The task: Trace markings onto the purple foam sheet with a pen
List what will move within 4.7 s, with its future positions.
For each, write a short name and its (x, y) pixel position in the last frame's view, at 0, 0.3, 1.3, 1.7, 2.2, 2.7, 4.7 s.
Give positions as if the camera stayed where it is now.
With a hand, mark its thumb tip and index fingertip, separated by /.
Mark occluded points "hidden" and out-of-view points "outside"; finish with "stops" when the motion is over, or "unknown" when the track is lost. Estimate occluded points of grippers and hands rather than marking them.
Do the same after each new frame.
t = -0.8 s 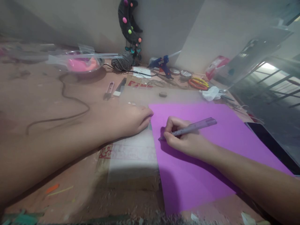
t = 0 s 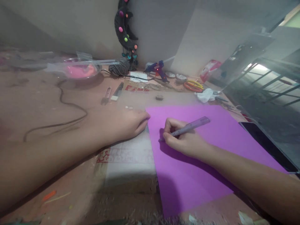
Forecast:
gray-purple pen: (186, 129) (187, 126) (202, 101) (172, 98) (171, 97) (169, 97) outside
purple foam sheet: (202, 156) (202, 156) (202, 156) (202, 156) (202, 156) (202, 156) (193, 148)
left hand: (145, 122)/(147, 119) (145, 122)/(146, 118) (150, 123)/(148, 120) (154, 117)/(146, 126) (158, 125)/(154, 125) (159, 125)/(151, 126) (152, 123)/(148, 109)
right hand: (163, 138)/(169, 137) (167, 135)/(172, 135) (174, 105)/(178, 110) (175, 69)/(169, 96) (179, 55)/(184, 83) (179, 56)/(181, 85) (258, 144)/(271, 148)

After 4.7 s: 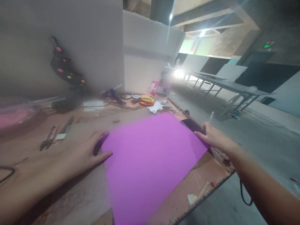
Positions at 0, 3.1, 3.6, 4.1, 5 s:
gray-purple pen: (210, 120) (194, 122) (202, 119) (196, 121) hidden
purple foam sheet: (150, 156) hidden hidden (138, 159) (143, 164)
black smartphone: (194, 128) (180, 128) (186, 123) (186, 124) (187, 125)
right hand: (194, 132)/(201, 132) (181, 138)/(187, 132) (187, 131)/(192, 126) (184, 114)/(179, 120) unknown

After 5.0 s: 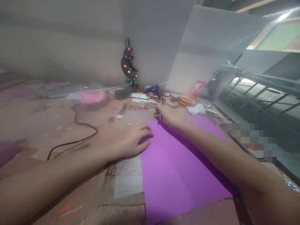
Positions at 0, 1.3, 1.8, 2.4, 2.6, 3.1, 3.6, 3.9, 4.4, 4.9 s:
gray-purple pen: hidden (170, 125) (158, 120) (159, 120) (165, 120) (165, 121) (159, 120) (159, 119) (160, 120) (166, 109)
small gray eraser: hidden (161, 130) (152, 122) (152, 122) (156, 124) (156, 124) (153, 123) (153, 124) (155, 125) (160, 115)
left hand: (149, 140)/(152, 137) (151, 140)/(159, 140) (152, 140)/(159, 141) (152, 142)/(159, 141) (151, 142)/(159, 141) (151, 143)/(158, 140) (151, 143)/(158, 140) (151, 143)/(158, 140) (151, 143)/(158, 139) (159, 141)/(154, 123)

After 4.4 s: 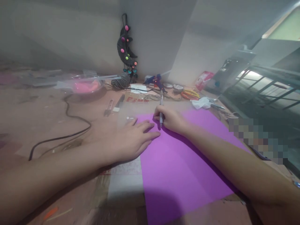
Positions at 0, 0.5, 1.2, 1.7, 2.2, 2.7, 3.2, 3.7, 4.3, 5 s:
gray-purple pen: (161, 114) (169, 102) (178, 104) (167, 107) (176, 108) (173, 105) stops
purple foam sheet: (187, 161) (187, 159) (191, 158) (191, 155) (188, 155) (186, 156) stops
small gray eraser: (155, 119) (161, 109) hidden hidden hidden hidden hidden hidden hidden hidden
left hand: (151, 139)/(158, 135) (160, 137)/(155, 117) (143, 121)/(143, 122) (146, 132)/(148, 128) (141, 124)/(143, 120) stops
right hand: (156, 117)/(159, 117) (164, 101)/(167, 99) (172, 92)/(164, 98) (161, 106)/(160, 103) (161, 100)/(159, 102) (154, 108)/(160, 110) (152, 109)/(160, 111) (153, 110)/(160, 111) (154, 110)/(159, 111) (155, 112)/(160, 111)

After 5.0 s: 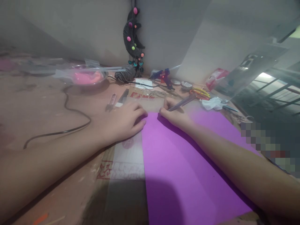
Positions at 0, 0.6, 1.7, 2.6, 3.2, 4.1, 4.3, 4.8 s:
gray-purple pen: (180, 104) (180, 103) (181, 104) (183, 104) (201, 97) (192, 116) stops
left hand: (145, 121)/(146, 118) (145, 121)/(146, 118) (145, 121)/(145, 118) (144, 120)/(146, 117) (141, 117)/(146, 116) stops
right hand: (161, 110)/(167, 110) (163, 112)/(170, 111) (165, 115)/(172, 113) (166, 117)/(174, 116) (175, 98)/(185, 103) (170, 118)/(178, 120) stops

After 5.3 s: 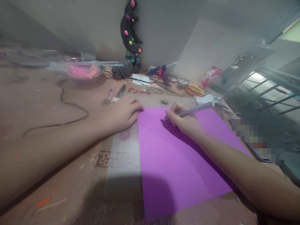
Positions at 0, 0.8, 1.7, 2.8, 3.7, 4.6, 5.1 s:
gray-purple pen: (188, 112) (184, 127) (180, 127) (174, 103) (175, 128) (181, 145) (161, 153)
left hand: (138, 112)/(142, 111) (138, 112)/(142, 111) (139, 112)/(142, 111) (141, 118)/(147, 112) (141, 118)/(145, 111) (141, 119)/(146, 111) (142, 129)/(147, 112)
right hand: (164, 111)/(172, 116) (156, 130)/(166, 132) (154, 132)/(164, 133) (164, 101)/(166, 99) (165, 121)/(163, 120) (156, 134)/(155, 133) (147, 138)/(145, 141)

